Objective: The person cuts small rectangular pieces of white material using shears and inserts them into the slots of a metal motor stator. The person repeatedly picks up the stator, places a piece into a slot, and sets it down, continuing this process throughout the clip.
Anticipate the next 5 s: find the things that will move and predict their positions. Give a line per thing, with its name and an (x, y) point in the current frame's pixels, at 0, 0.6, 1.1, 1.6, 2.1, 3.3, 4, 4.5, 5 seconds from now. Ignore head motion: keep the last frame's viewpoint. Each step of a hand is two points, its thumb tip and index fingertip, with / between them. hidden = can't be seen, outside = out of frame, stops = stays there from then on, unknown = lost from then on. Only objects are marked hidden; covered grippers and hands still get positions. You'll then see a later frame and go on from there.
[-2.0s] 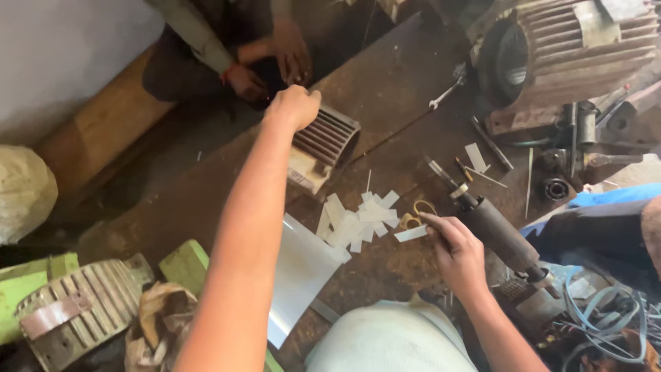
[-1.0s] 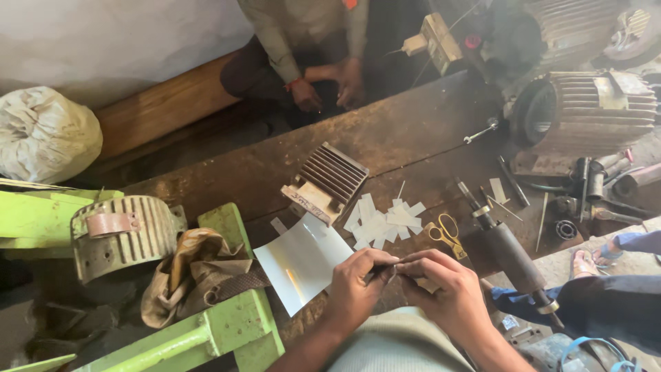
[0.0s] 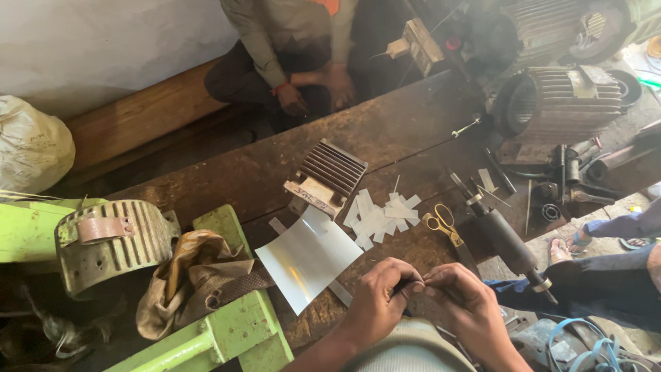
brass-handled shears: (453, 236) (453, 236) (453, 236) (453, 236) (453, 236) (446, 249) (475, 268) (432, 275) (431, 266)
small white insulation strip: (421, 283) hidden hidden (419, 298) hidden (404, 249) (439, 268) (409, 257) (407, 257)
left hand: (419, 286)/(415, 280) (422, 287)/(428, 276) (425, 283)/(428, 277) (425, 280)/(420, 276) (419, 250)/(418, 249) (424, 270)/(427, 265) (438, 255)/(433, 251) (420, 284)/(421, 272) (422, 283)/(422, 269)
right hand: (428, 292)/(430, 284) (437, 290)/(439, 278) (430, 299)/(435, 286) (435, 293)/(435, 283) (445, 244)/(457, 223) (443, 251)/(443, 241) (448, 264)/(450, 257) (439, 273)/(438, 257) (444, 267)/(439, 254)

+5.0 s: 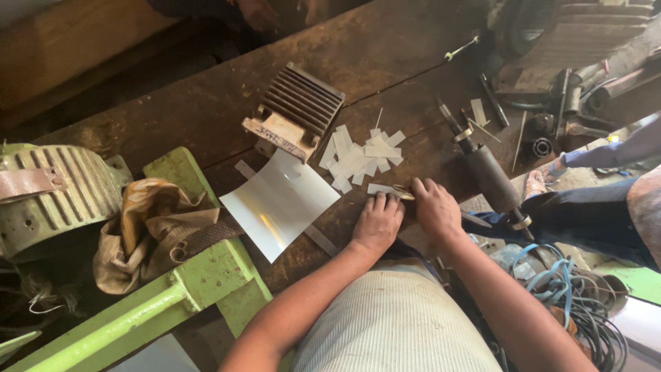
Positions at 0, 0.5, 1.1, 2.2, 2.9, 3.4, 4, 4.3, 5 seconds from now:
small finned metal motor stator: (294, 112) (294, 112) (294, 112) (294, 112) (294, 112) (280, 134) (281, 135) (281, 138) (281, 142)
brass-handled shears: (407, 198) (437, 179) stops
small white insulation strip: (382, 190) (386, 179) (332, 138) (326, 143) hidden hidden hidden hidden hidden
left hand: (396, 216)/(397, 202) (370, 177)/(375, 170) (329, 186)/(320, 175) (293, 189)/(286, 186) (233, 105)/(231, 102) (254, 120)/(263, 121) (252, 124)/(264, 126) stops
right hand: (419, 199)/(416, 187) (389, 194)/(397, 165) (326, 143)/(327, 131) (320, 148)/(326, 133) (317, 147)/(321, 138) (317, 146)/(320, 136) (317, 158)/(316, 141) (319, 164)/(315, 142) (320, 168)/(315, 143)

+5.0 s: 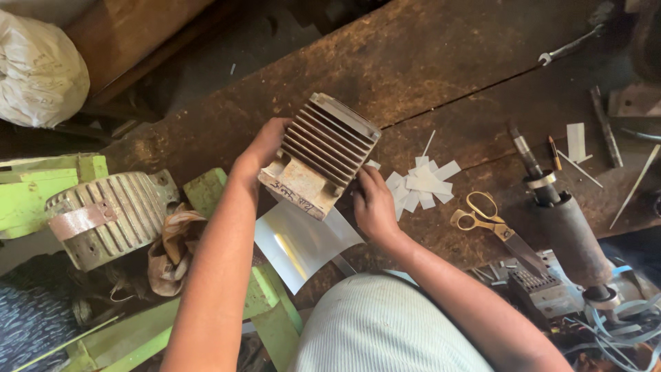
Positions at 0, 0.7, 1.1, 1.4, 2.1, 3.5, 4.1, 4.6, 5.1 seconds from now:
small finned metal motor stator: (320, 156) (319, 154) (323, 141) (318, 154) stops
small white insulation strip: hidden hidden (422, 162) (430, 189) (428, 308) (425, 281) (424, 292) (424, 301) (431, 300)
left hand: (293, 124)/(307, 134) (295, 131)/(307, 134) (287, 121)/(292, 121) (249, 199)/(250, 195) (428, 300)/(433, 292) (416, 282)/(408, 261) (416, 297)/(425, 292) (425, 295)/(427, 287) (439, 297)/(439, 286)
right hand: (358, 193)/(354, 166) (362, 196)/(360, 172) (416, 187)/(421, 172) (427, 206)/(425, 191) (440, 322)/(441, 306) (451, 291)/(453, 272) (443, 297)/(448, 285) (442, 294)/(449, 290) (453, 289)/(455, 277)

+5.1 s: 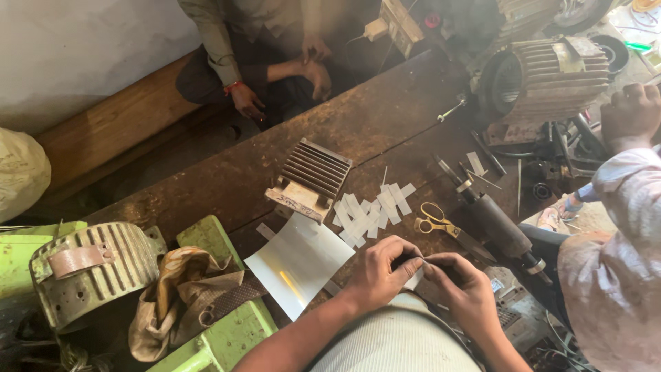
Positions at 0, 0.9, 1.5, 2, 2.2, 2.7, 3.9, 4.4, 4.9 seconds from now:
brass-handled shears: (450, 229) (426, 248) (424, 242) (458, 252) (467, 257) (434, 238) (441, 220) stops
small white insulation strip: (415, 278) (401, 233) (399, 232) (430, 249) (435, 255) (401, 230) (405, 223) (347, 218) hidden
left hand: (420, 261)/(417, 257) (412, 263)/(412, 244) (414, 259)/(415, 245) (430, 276)/(429, 266) (431, 245)/(426, 242) (418, 252)/(416, 245) (393, 220)/(393, 213) (328, 241)/(325, 232) (306, 265)/(304, 260)
right hand: (429, 270)/(427, 263) (431, 250)/(431, 241) (437, 237)/(434, 232) (436, 247)/(432, 241) (438, 250)/(440, 243) (435, 241)/(438, 229) (407, 243)/(410, 215) (345, 227)/(347, 214) (328, 203)/(329, 197)

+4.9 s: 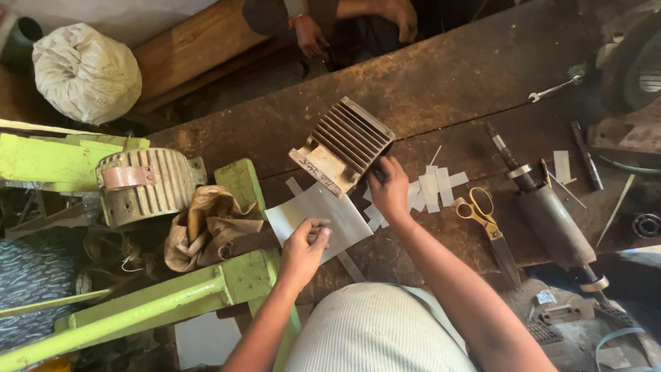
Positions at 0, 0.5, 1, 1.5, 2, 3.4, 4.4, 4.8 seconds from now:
small white insulation strip: hidden hidden hidden hidden (390, 202) (440, 288) (434, 291) (433, 283)
left hand: (327, 231)/(328, 225) (315, 214)/(315, 207) (294, 136)/(301, 143) (306, 136)/(328, 148) (308, 132)/(326, 140) (446, 281)/(451, 271) (430, 277)/(434, 273) (424, 283)/(427, 269)
right hand: (369, 171)/(371, 164) (370, 173)/(374, 162) (365, 179)/(372, 164) (375, 167)/(376, 157) (388, 217)/(387, 206) (456, 300)/(457, 282) (456, 283)/(457, 274) (450, 285)/(453, 277)

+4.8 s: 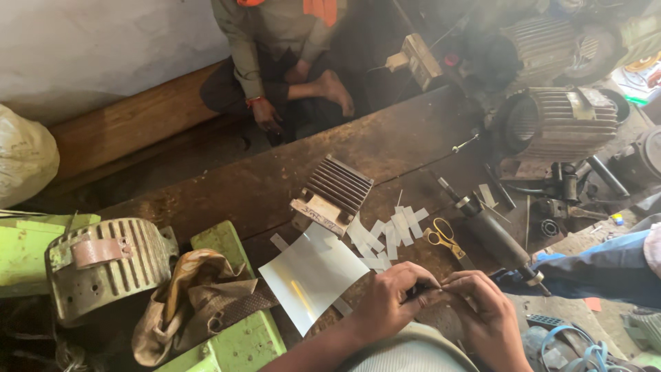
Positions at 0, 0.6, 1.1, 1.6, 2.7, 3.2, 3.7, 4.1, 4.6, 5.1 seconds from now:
brass-handled shears: (454, 248) (454, 248) (454, 248) (454, 248) (454, 248) (445, 245) (438, 261) (429, 272) (453, 284) (473, 281)
small white insulation strip: (434, 297) (429, 288) (425, 298) (436, 301) (439, 260) (427, 256) (417, 254) (413, 252) (434, 261) (447, 280)
left hand: (432, 295)/(432, 282) (422, 289)/(429, 282) (424, 290)/(428, 286) (442, 286)/(437, 278) (440, 259)/(441, 252) (427, 268)/(423, 268) (415, 283)/(420, 266) (416, 281)/(421, 267) (435, 287)/(440, 285) (445, 259)/(441, 255)
right hand: (447, 297)/(448, 288) (444, 300)/(442, 284) (439, 303)/(442, 295) (452, 293)/(453, 284) (446, 266)/(443, 260) (451, 251)/(454, 231) (439, 261)/(441, 251) (442, 278)/(437, 261) (446, 269)/(436, 268) (454, 269)/(453, 262)

